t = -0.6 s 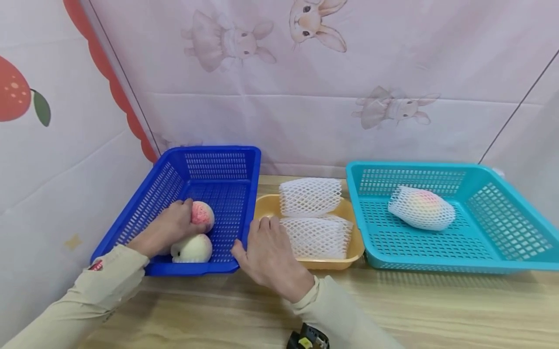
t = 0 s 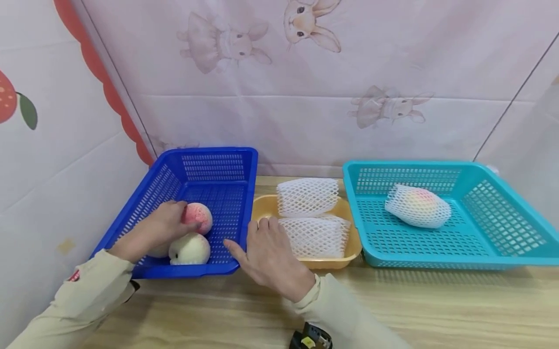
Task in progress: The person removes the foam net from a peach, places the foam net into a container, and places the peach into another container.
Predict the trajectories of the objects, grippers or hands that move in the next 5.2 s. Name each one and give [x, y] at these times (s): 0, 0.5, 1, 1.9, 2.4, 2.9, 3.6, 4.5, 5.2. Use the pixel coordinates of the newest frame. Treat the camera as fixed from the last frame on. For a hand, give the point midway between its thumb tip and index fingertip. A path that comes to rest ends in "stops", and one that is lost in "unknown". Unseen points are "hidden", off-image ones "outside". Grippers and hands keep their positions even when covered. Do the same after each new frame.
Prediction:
left hand: [192, 217] [205, 218] [236, 212] [292, 220] [316, 228] [339, 234] [352, 237] [359, 239] [358, 239]
right hand: [239, 239] [251, 232] [282, 220] [354, 201] [377, 202] [397, 197] [408, 197] [415, 204] [409, 201]

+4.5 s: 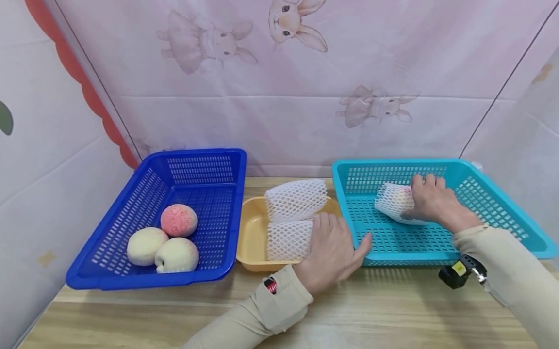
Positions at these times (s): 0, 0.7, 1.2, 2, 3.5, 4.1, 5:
pink and yellow peach: [409, 204] [407, 202] [406, 203] [404, 204] [402, 198] [395, 199] [361, 222]
white foam net: [399, 203] [397, 201] [396, 201] [394, 204] [395, 199] [389, 201] [356, 228]
left hand: [349, 239] [349, 239] [349, 239] [349, 239] [351, 240] [350, 242] [334, 229]
right hand: [404, 202] [398, 199] [396, 201] [394, 203] [398, 198] [392, 199] [355, 223]

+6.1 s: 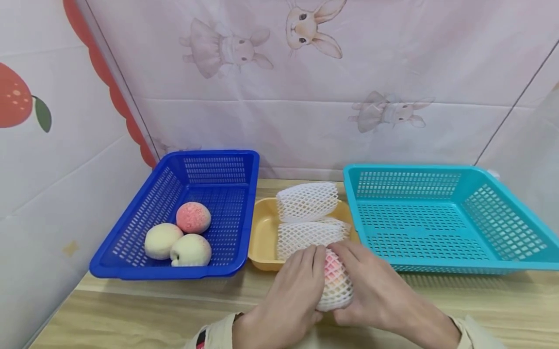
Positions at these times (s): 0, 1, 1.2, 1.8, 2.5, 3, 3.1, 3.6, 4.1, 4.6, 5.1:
pink and yellow peach: [332, 277] [322, 302] [322, 301] [322, 301] [323, 301] [324, 302] [324, 301] [324, 302] [323, 302] [325, 294] [329, 248]
white foam net: [333, 280] [322, 307] [322, 306] [323, 306] [323, 306] [324, 306] [324, 306] [324, 307] [323, 307] [325, 297] [322, 249]
left hand: [319, 278] [311, 305] [313, 307] [314, 304] [313, 301] [313, 301] [312, 301] [312, 301] [312, 300] [314, 292] [285, 239]
right hand: [325, 279] [311, 304] [313, 305] [312, 303] [313, 305] [313, 304] [313, 305] [313, 305] [312, 305] [317, 295] [325, 253]

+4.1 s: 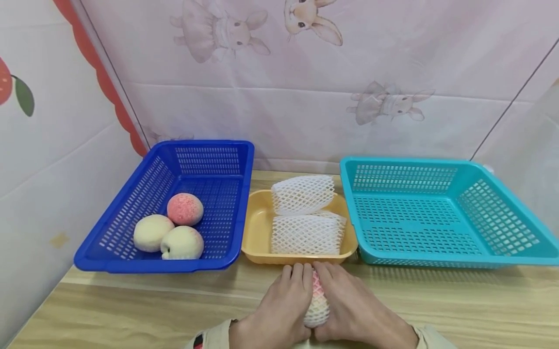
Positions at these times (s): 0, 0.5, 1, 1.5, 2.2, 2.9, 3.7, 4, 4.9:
pink and yellow peach: [317, 297] [319, 290] [325, 244] [322, 229] [316, 234] [313, 233] [308, 219] [304, 214] [299, 212]
white foam net: [317, 302] [319, 293] [317, 245] [315, 231] [310, 236] [309, 236] [310, 221] [305, 217] [301, 215]
left hand: [306, 295] [308, 287] [280, 234] [286, 229] [284, 241] [293, 237] [285, 223] [283, 218] [279, 215]
right hand: [306, 300] [311, 291] [321, 249] [323, 232] [316, 239] [315, 236] [324, 220] [332, 215] [339, 214]

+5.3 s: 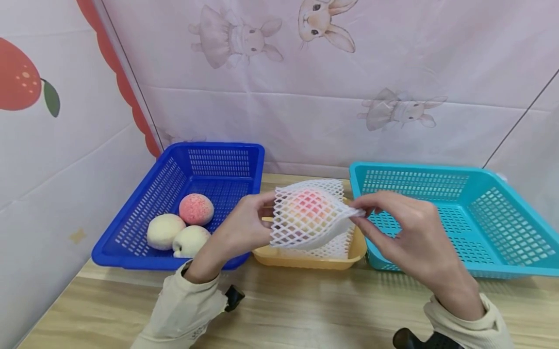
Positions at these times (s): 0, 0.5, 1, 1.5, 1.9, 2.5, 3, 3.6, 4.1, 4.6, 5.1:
pink and yellow peach: [309, 214] [308, 213] [307, 213] [306, 213] [304, 212] [303, 211] [302, 212] [301, 211] stops
left hand: [290, 216] [288, 215] [287, 214] [286, 214] [283, 214] [280, 214] stops

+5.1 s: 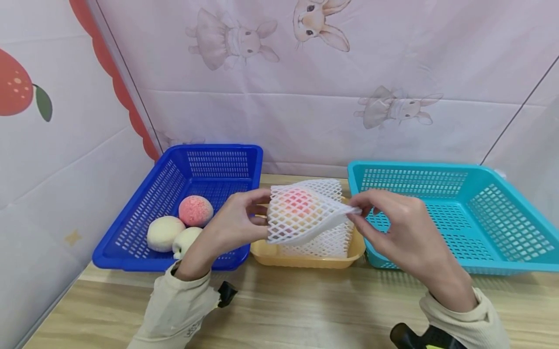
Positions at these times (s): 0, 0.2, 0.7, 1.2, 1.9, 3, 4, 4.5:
pink and yellow peach: [294, 211] [294, 211] [292, 211] [291, 210] [287, 210] [283, 209] [279, 207] [276, 206]

